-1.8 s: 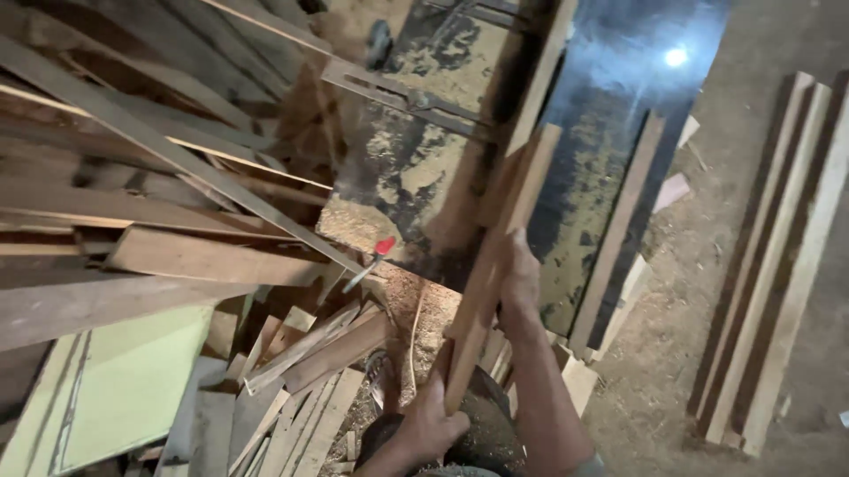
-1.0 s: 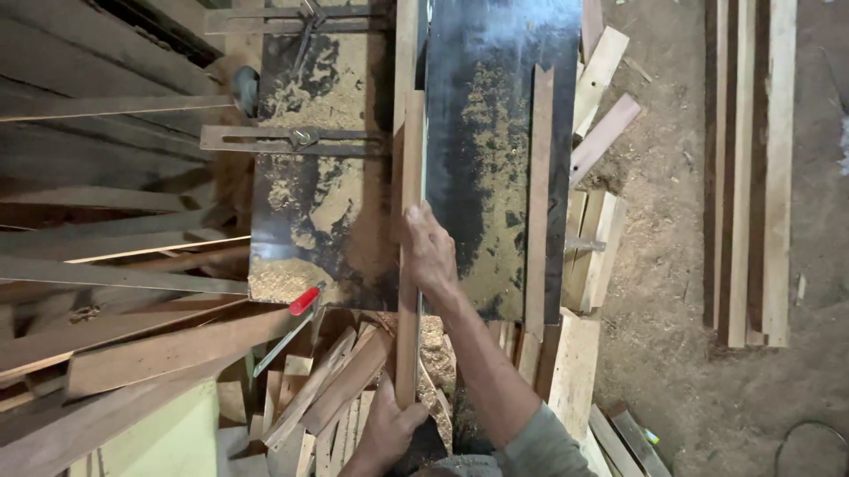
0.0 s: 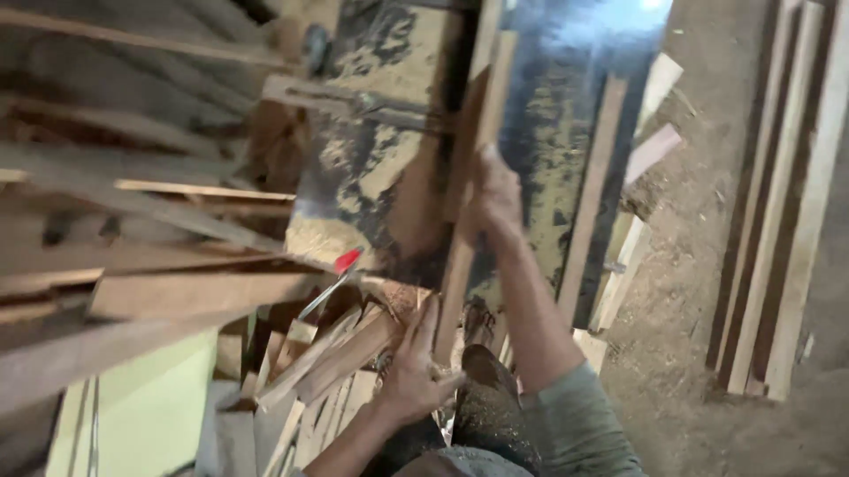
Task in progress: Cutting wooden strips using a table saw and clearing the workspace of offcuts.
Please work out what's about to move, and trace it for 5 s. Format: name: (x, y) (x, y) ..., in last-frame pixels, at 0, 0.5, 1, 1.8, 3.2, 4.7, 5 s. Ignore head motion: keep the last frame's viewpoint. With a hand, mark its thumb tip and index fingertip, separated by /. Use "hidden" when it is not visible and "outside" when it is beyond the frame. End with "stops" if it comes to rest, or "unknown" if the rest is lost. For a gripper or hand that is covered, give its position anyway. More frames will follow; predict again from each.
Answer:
brown wooden board: (475, 199) (482, 186) (484, 167) (483, 137) (475, 154) (485, 102) (486, 89)
left hand: (472, 375)/(431, 296) (467, 345)/(441, 294) (454, 335)/(445, 284) (450, 310)/(449, 273) (455, 234)/(449, 192) (427, 202)/(432, 220) (452, 204)/(432, 218)
right hand: (487, 155)/(478, 176) (499, 137)/(493, 155) (500, 122)/(502, 145) (473, 157)/(502, 143) unknown

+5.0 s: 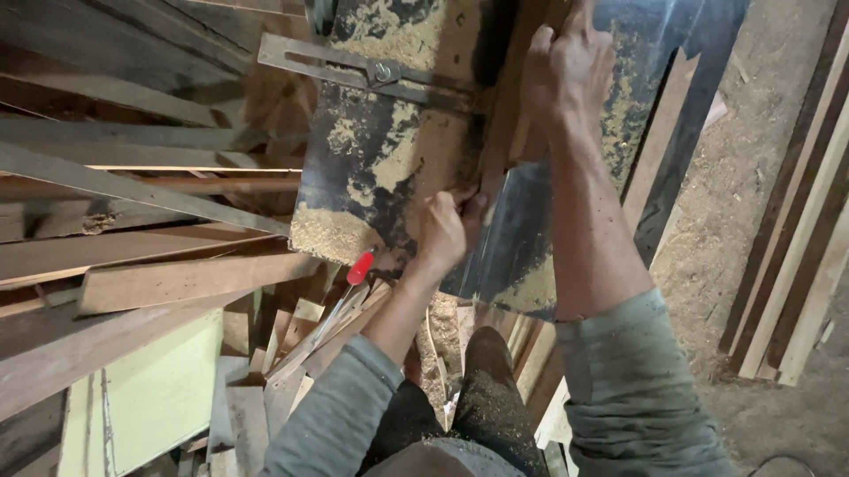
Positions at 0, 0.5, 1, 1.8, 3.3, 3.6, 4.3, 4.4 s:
brown wooden board: (537, 66) (551, 34) (556, 12) outside outside outside (709, 307) (609, 337)
left hand: (481, 198)/(456, 211) (482, 196)/(478, 195) (483, 195)/(481, 191) (480, 204)/(474, 218) (481, 210)/(483, 205) (499, 191)/(482, 194) (590, 465)/(572, 443) (534, 465)/(531, 430)
right hand: (554, 29)/(575, 1) (565, 1)/outside outside outside outside unknown

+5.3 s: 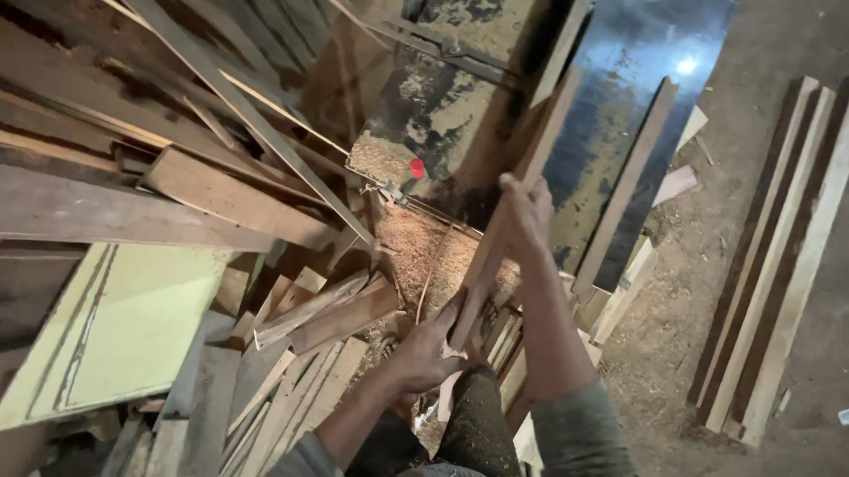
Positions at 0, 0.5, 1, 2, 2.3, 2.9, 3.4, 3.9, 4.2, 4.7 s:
brown wooden board: (517, 212) (533, 177) (550, 139) (553, 102) (541, 103) (560, 105) (562, 122) (555, 117) (549, 113) (558, 99)
left hand: (473, 364)/(459, 302) (458, 324)/(478, 276) (467, 284)/(494, 248) (510, 218)/(523, 183) (478, 212)/(483, 175) (511, 223)/(518, 212) (528, 214)/(528, 211) (510, 210)/(522, 194) (490, 171)/(501, 144) (508, 146)/(522, 127)
right hand: (510, 178)/(519, 179) (552, 131)/(537, 139) (569, 96)/(553, 110) (544, 96)/(564, 117) (532, 142)/(545, 168) (545, 122)/(569, 149) (529, 139)/(567, 141) (547, 117)/(564, 127) (553, 102)/(573, 109) (561, 78)/(583, 79)

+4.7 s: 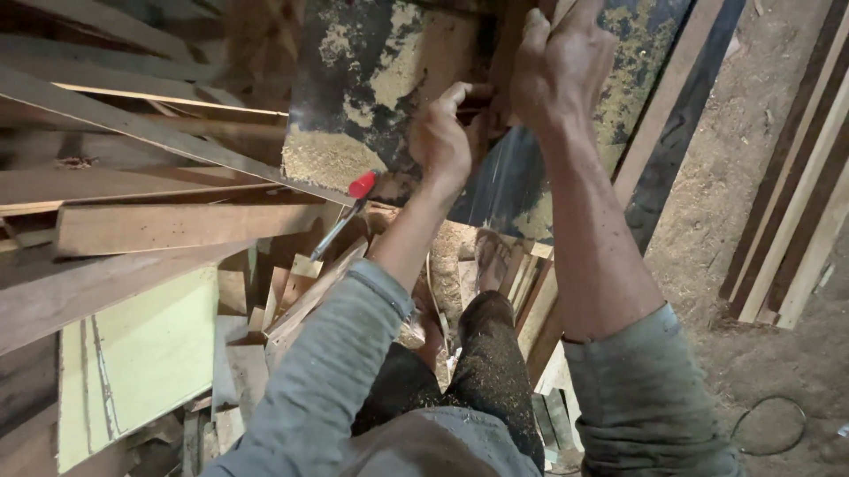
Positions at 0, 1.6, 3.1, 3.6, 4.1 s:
brown wooden board: (537, 46) outside outside outside outside
left hand: (478, 124)/(492, 94) (474, 118)/(473, 114) (506, 101)/(496, 93) (496, 133)/(481, 95) (486, 147)/(474, 106)
right hand: (537, 13)/(571, 6) outside outside outside outside

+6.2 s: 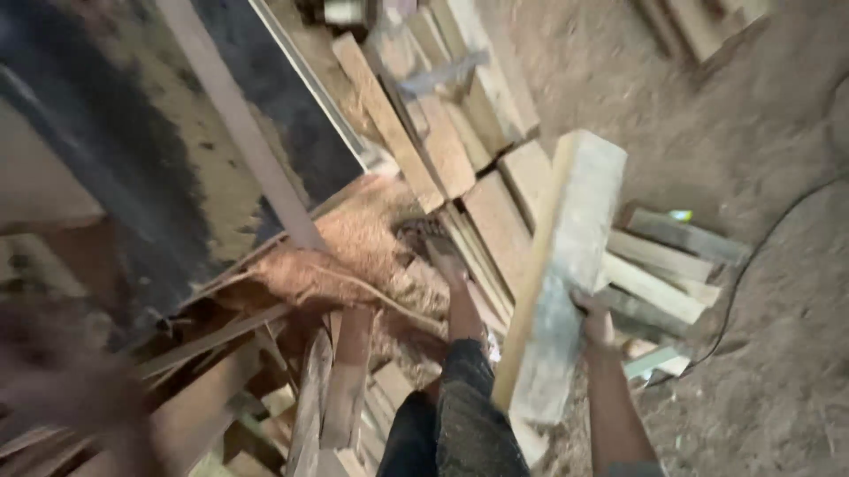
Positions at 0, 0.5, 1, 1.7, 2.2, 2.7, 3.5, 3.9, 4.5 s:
pale yellow wooden plank: (562, 276) (543, 282) (287, 271) (152, 297) (102, 265) (78, 223) (26, 182) outside outside
left hand: (65, 335)/(46, 334) outside/(430, 365) outside/(296, 394) outside/(202, 401) (272, 473)/(207, 405) (238, 422)/(124, 383) (225, 396)/(148, 327) (174, 383)/(137, 303) (92, 355)/(75, 281)
right hand: (568, 293)/(573, 282) (635, 291)/(562, 270) (231, 292)/(296, 194) (115, 222)/(159, 183) (23, 205)/(99, 147) (23, 150)/(88, 128) outside/(33, 81) outside outside

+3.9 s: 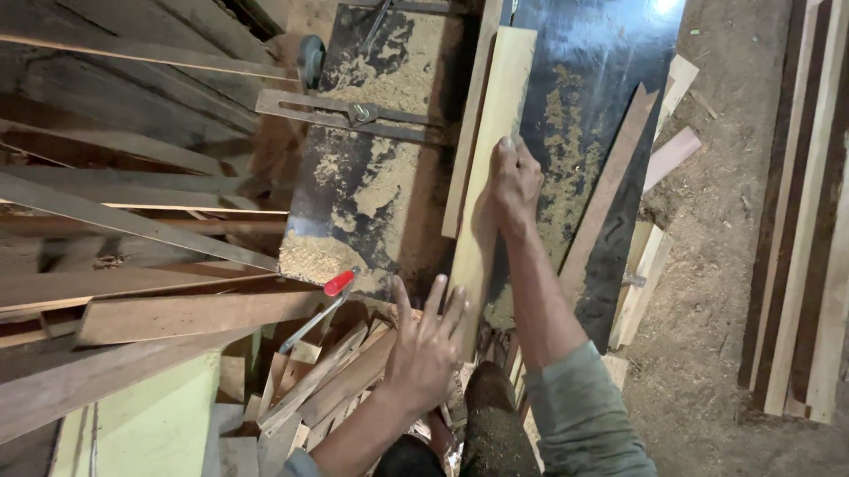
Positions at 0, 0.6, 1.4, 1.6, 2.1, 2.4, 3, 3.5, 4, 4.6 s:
pale yellow wooden plank: (488, 192) (491, 155) (493, 141) (493, 135) (493, 123) (494, 113) (503, 87) (504, 60) (511, 25) (512, 19)
left hand: (442, 358)/(473, 309) (451, 325)/(472, 281) (451, 288)/(470, 254) (456, 281)/(471, 245) (463, 264)/(473, 225) (463, 249)/(476, 210) (471, 227)/(486, 184) (469, 195)/(492, 157) (465, 175)/(497, 136) (482, 165)/(502, 114)
right hand: (507, 140)/(512, 131) (511, 108)/(506, 107) (492, 173)/(502, 164) (493, 164)/(503, 155) (499, 141)/(506, 134) (500, 128)/(511, 127) (503, 100)/(507, 100) (499, 131)/(502, 122) (506, 118)/(509, 116) (516, 93)/(502, 102)

